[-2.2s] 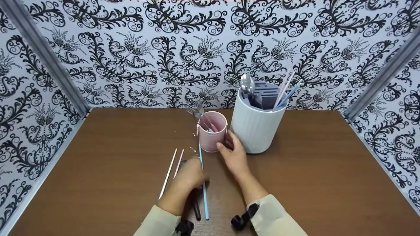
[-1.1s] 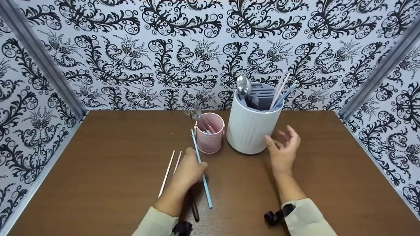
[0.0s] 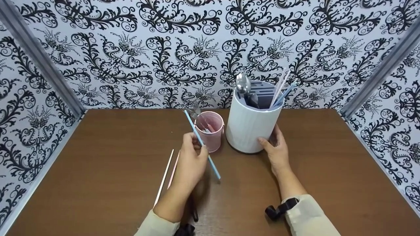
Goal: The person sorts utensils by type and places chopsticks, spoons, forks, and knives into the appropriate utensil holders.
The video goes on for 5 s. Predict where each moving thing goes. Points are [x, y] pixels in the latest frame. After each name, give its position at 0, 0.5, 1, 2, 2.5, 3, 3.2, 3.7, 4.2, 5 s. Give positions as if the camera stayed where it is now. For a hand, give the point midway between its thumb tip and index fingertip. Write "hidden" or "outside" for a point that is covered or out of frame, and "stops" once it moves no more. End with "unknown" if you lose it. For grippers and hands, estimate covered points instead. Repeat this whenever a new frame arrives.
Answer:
light blue chopstick: [202, 145] [208, 115] [232, 87] [273, 85] [277, 89] [281, 94] stops
left hand: [204, 144] [217, 120] [243, 90] [272, 95] [274, 97] [274, 98] [272, 99] [263, 107] [240, 125] [216, 150]

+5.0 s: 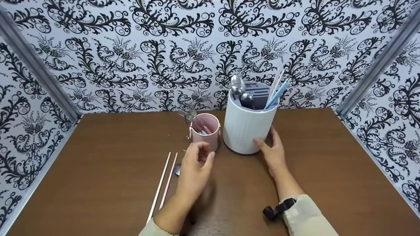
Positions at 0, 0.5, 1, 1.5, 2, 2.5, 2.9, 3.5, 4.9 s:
black-handled metal spoon: [177, 170] [177, 170] [177, 170] [186, 198] [185, 195] [184, 191] [184, 188] [196, 170] [238, 92]
left hand: [212, 152] [204, 155] [191, 169] [185, 182] [187, 183] [187, 182] [191, 178] [207, 160] [249, 93]

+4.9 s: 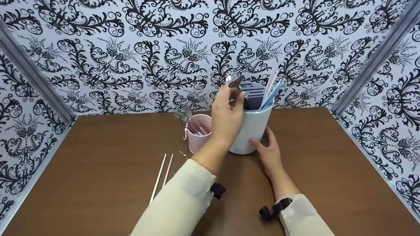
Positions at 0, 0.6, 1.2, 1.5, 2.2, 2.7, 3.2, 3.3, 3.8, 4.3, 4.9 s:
black-handled metal spoon: [232, 94] [230, 97] [234, 98] [238, 98] [243, 102] [251, 103] stops
left hand: [244, 94] [239, 92] [239, 95] [243, 99] [246, 100] [240, 109] [223, 125] [219, 129] [206, 144] [198, 148] [183, 149]

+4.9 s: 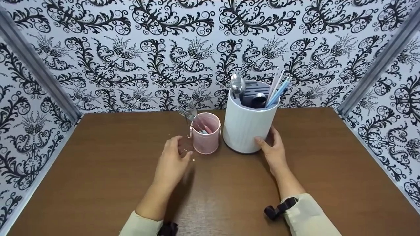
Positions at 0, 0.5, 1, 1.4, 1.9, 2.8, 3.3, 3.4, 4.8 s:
pink chopstick: [169, 182] [169, 182] [167, 186] [172, 185] [173, 184] [185, 179] [200, 170] [202, 166] [256, 64]
left hand: [187, 147] [179, 160] [174, 171] [173, 180] [178, 180] [188, 176] [205, 165] [207, 161] [259, 66]

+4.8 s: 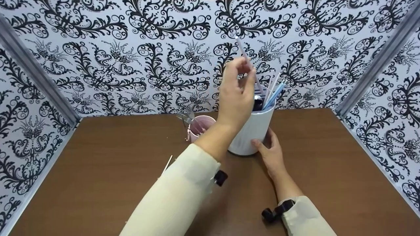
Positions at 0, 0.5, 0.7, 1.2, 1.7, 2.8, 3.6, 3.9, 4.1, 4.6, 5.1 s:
pink chopstick: [251, 68] [263, 75] [266, 79] [269, 86] [268, 88] stops
left hand: [255, 70] [266, 79] [267, 83] [268, 93] [269, 91] [257, 116] [211, 145] [204, 146] [200, 146] [187, 147] [171, 157]

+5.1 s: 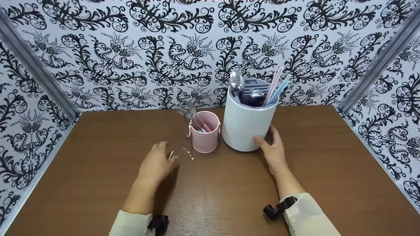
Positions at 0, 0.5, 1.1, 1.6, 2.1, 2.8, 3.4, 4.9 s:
white chopstick: [171, 155] [171, 155] [159, 184] [159, 182] [163, 177] [173, 168] [185, 136] [264, 67]
left hand: [172, 153] [166, 172] [163, 177] [165, 176] [169, 172] [174, 156] [182, 130] [268, 71]

